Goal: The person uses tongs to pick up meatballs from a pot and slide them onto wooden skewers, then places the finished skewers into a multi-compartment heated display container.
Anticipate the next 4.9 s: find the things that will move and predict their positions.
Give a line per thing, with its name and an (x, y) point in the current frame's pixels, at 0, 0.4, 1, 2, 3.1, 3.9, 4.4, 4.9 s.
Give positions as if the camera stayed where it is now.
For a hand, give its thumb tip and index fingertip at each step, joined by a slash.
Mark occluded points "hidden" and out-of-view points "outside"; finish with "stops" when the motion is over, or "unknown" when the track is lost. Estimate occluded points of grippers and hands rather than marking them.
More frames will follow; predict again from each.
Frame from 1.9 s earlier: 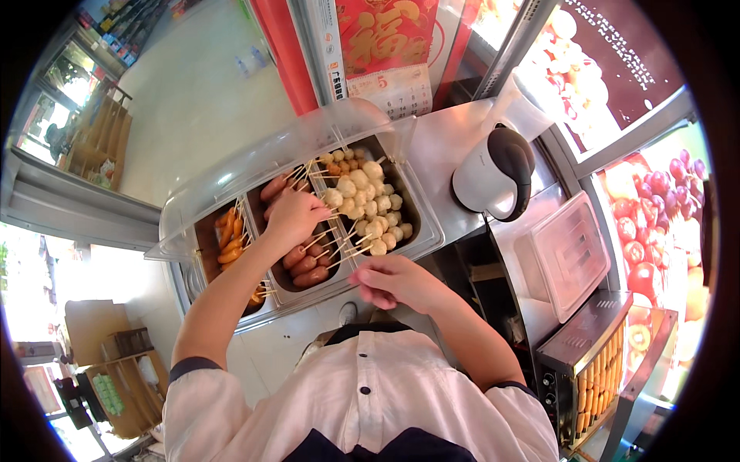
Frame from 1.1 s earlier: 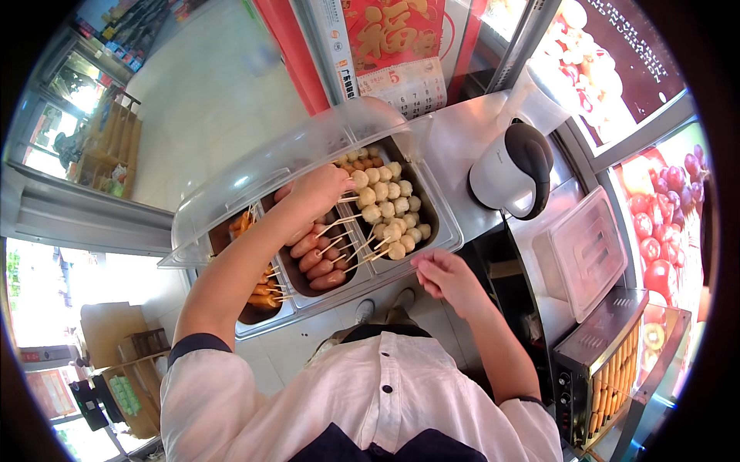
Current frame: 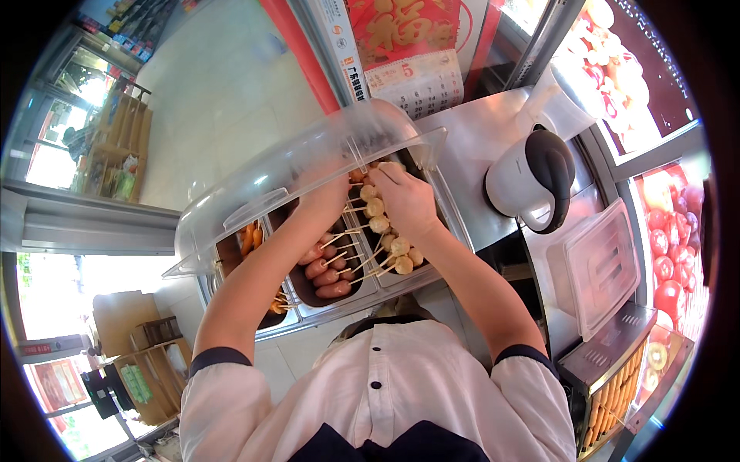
bunch of orange and pale ball skewers: (360, 174) (370, 170) (375, 167) (289, 204) (277, 223) (277, 230) stops
skewer of white meatballs: (390, 169) (408, 173) (408, 172) hidden hidden (357, 171) stops
left hand: (340, 179)/(338, 174) (342, 172)/(339, 171) (345, 176)/(340, 177) (266, 227)/(276, 240) (257, 260)/(269, 275) (256, 264)/(269, 280) stops
right hand: (382, 188)/(373, 174) (402, 192)/(401, 184) (405, 196)/(400, 185) (346, 164)/(348, 161) (354, 154)/(359, 150) (371, 199)/(367, 194) (358, 204)/(354, 199) (392, 237)/(389, 237)

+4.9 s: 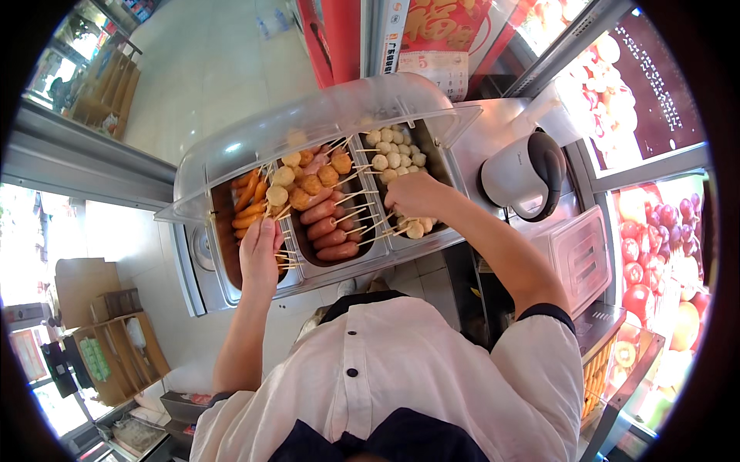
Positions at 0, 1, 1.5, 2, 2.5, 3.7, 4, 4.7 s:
bunch of orange and pale ball skewers: (299, 180) (298, 183) (299, 182) (298, 180) (289, 187) (297, 190) (301, 187) (316, 189)
left hand: (268, 218)/(277, 237) (265, 221)/(276, 240) (266, 219)/(276, 237) (267, 218)/(276, 235) (255, 228)/(268, 241) (262, 228)/(274, 244) (265, 224)/(275, 241) (276, 227)/(282, 246)
right hand: (398, 207)/(393, 208) (379, 169)/(379, 165) (379, 173)/(377, 171) (385, 156)/(379, 150) (362, 138)/(357, 130) (394, 151)/(389, 142) (410, 239)/(405, 230) (431, 151)/(429, 130)

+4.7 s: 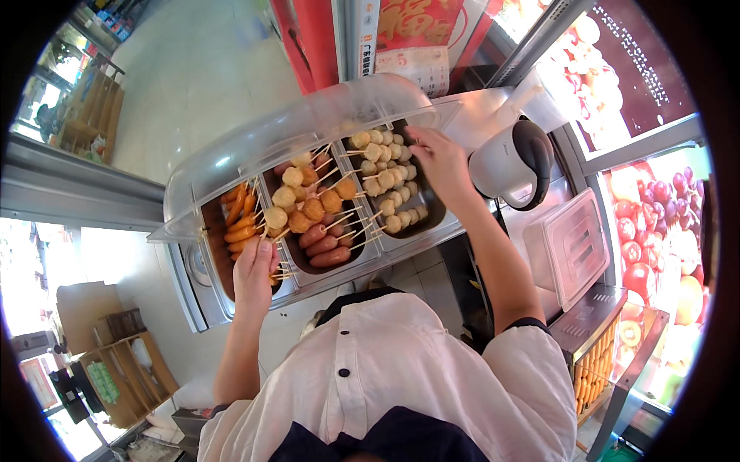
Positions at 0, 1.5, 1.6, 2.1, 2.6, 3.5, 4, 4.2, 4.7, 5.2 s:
bunch of orange and pale ball skewers: (302, 199) (397, 181) (395, 182) (395, 184) (405, 191) hidden hidden hidden hidden hidden
left hand: (265, 240)/(274, 258) (368, 195)/(363, 212) (368, 195)/(365, 211) (360, 185)/(352, 193) (364, 190)/(356, 189) (456, 440)/(462, 438) outside outside outside outside
right hand: (414, 149)/(411, 129) (388, 215)/(384, 202) (391, 220)/(387, 207) (392, 228)/(387, 216) (439, 292)/(447, 280) outside outside outside outside outside

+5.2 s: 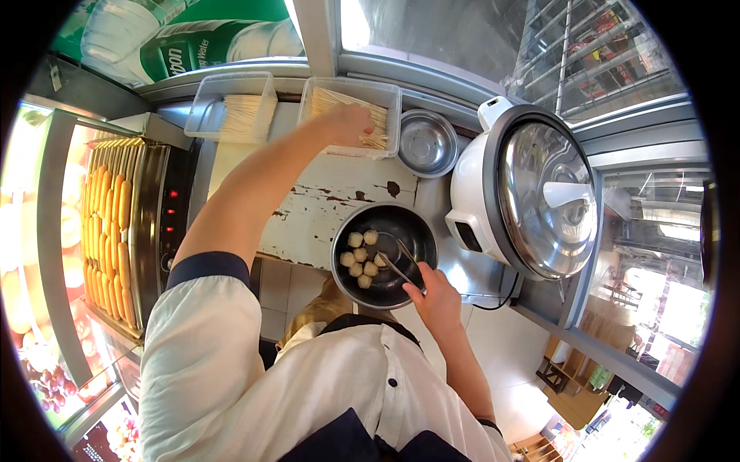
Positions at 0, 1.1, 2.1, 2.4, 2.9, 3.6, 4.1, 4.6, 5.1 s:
metal tongs: (401, 266) (401, 247) (402, 243) (423, 246) (429, 250) (413, 259) (377, 246) (384, 240) (419, 245)
wooden skewer: hidden (287, 106) (322, 161) (334, 181) (350, 263) (350, 262) (322, 258) (329, 255) (344, 263)
wooden skewer: hidden (287, 106) (313, 153) (323, 171) (330, 249) (355, 246) (311, 242) (312, 244) (332, 247)
pale meatball: (380, 260) (381, 232) (381, 227) (399, 226) (403, 232) (385, 252) (336, 244) (337, 248) (354, 259)
pale meatball: hidden hidden hidden hidden hidden (355, 244) (355, 244) (361, 242) (388, 245)
left hand: (359, 139)/(362, 133) (300, 104)/(288, 104) (299, 141)/(298, 139) (299, 206)/(302, 200) (307, 289)/(315, 288) (314, 273)/(318, 273) (302, 277)/(310, 276) (306, 282)/(311, 281) (308, 284)/(315, 284)
right hand: (406, 287)/(421, 265) (413, 266)/(412, 253) (411, 265)/(409, 250) (437, 268)/(430, 250) (446, 272)/(433, 253) (439, 280)/(428, 260) (394, 259)/(395, 241) (399, 251)/(397, 238) (440, 263)/(429, 246)

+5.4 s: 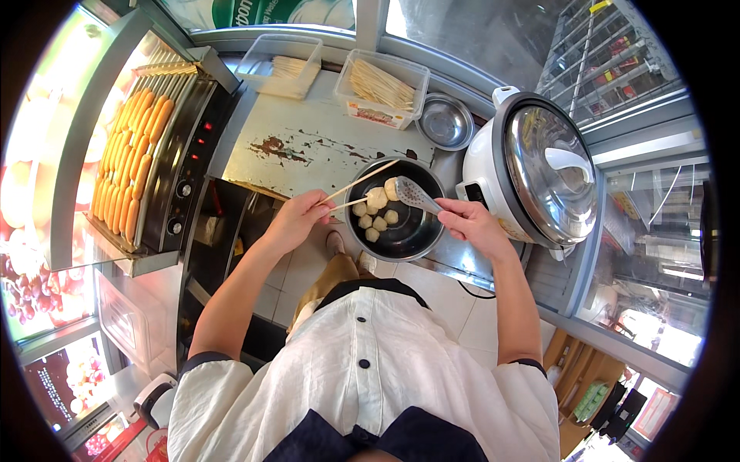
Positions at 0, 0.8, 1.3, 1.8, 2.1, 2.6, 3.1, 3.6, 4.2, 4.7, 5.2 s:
metal tongs: (420, 199) (407, 215) (435, 198) (428, 206) (424, 206) (401, 220) (422, 211) (415, 212) (428, 207) (419, 209) (414, 197)
wooden skewer: (361, 180) (340, 185) (351, 189) (365, 188) (370, 187) (332, 180) (335, 188) (336, 192) (345, 192) (356, 188) (335, 183)
pale meatball: (377, 198) (352, 204) (359, 212) (369, 212) (373, 211) (340, 203) (340, 217) (341, 217) (346, 221) (354, 217) (335, 215)
pale meatball: (392, 188) (365, 191) (376, 202) (388, 203) (388, 202) (352, 191) (353, 205) (355, 205) (362, 210) (369, 208) (347, 203)
pale meatball: (391, 216) (392, 212) (409, 186) (403, 196) (399, 194) (363, 181) (366, 196) (366, 197) (376, 203) (382, 201) (359, 194)
pale meatball: (379, 223) (379, 223) (379, 223) (379, 223) (379, 223) (379, 223) (402, 199) (401, 206) (404, 193) (395, 196) (373, 187)
left hand: (327, 208)/(332, 212) (323, 218)/(330, 218) (325, 224)/(332, 224) (332, 221)/(338, 222) (341, 220)/(346, 221) (319, 216)/(325, 216) (317, 226)/(323, 226) (320, 227)/(326, 227) (320, 228)/(327, 228) (328, 224)/(333, 226) (320, 221)/(325, 221)
right hand: (441, 215)/(433, 202) (420, 229)/(424, 217) (455, 217)/(448, 205) (451, 224)/(443, 211) (443, 224)/(436, 212) (418, 235)/(423, 221) (431, 227)/(431, 214) (422, 228)/(431, 222) (450, 226)/(442, 215) (441, 226)/(432, 215) (429, 218)/(426, 204)

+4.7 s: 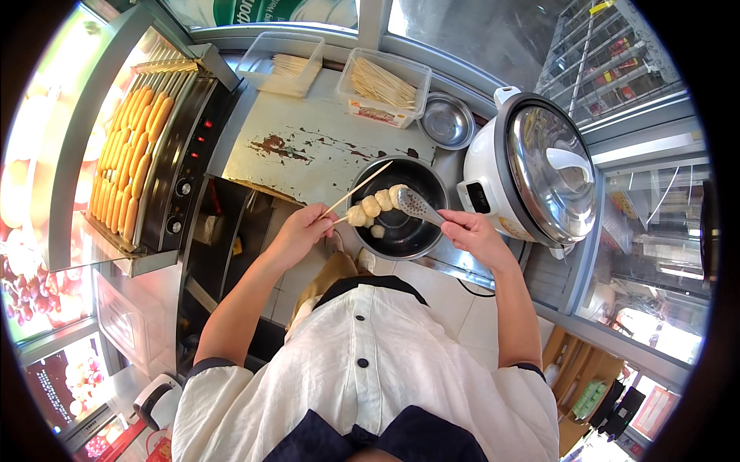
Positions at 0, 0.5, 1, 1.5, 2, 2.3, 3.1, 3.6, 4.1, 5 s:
metal tongs: (421, 208) (416, 196) (394, 210) (438, 199) (443, 199) (434, 199) (430, 198) (435, 207) (438, 202) (435, 200)
wooden skewer: (369, 208) (350, 202) (341, 211) (368, 223) (367, 227) (373, 228) (367, 226) (370, 230) (365, 231) (359, 225)
wooden skewer: (358, 187) (337, 181) (334, 189) (373, 200) (380, 201) (378, 198) (373, 195) (378, 203) (375, 199) (362, 188)
pale meatball: (356, 216) (337, 213) (327, 222) (351, 226) (352, 228) (359, 226) (354, 221) (356, 226) (352, 227) (342, 222)
pale meatball: (371, 207) (349, 202) (340, 211) (367, 222) (366, 227) (373, 227) (367, 224) (370, 229) (364, 230) (356, 224)
pale meatball: (384, 200) (361, 193) (351, 204) (381, 221) (377, 228) (384, 230) (378, 227) (381, 233) (376, 233) (369, 227)
pale meatball: (398, 195) (374, 186) (365, 198) (395, 221) (390, 230) (397, 233) (390, 230) (394, 237) (389, 237) (382, 229)
pale meatball: hidden (374, 204) (374, 204) (413, 186) (418, 186) (410, 186) (404, 185) (408, 196) (399, 191) (371, 183)
left hand: (330, 223)/(335, 225) (322, 220)/(327, 220) (312, 228)/(316, 228) (333, 224)/(336, 224) (336, 221)/(340, 224) (347, 216)/(349, 218) (342, 210)/(341, 214) (345, 216)/(344, 219) (341, 214)/(339, 220) (330, 212)/(329, 219)
right hand: (444, 225)/(434, 214) (431, 216)/(427, 203) (407, 220)/(410, 210) (461, 218)/(459, 197) (461, 219)/(462, 198) (451, 218)/(450, 199) (448, 219)/(450, 194) (454, 227)/(453, 204) (459, 223)/(459, 199) (447, 218)/(454, 204)

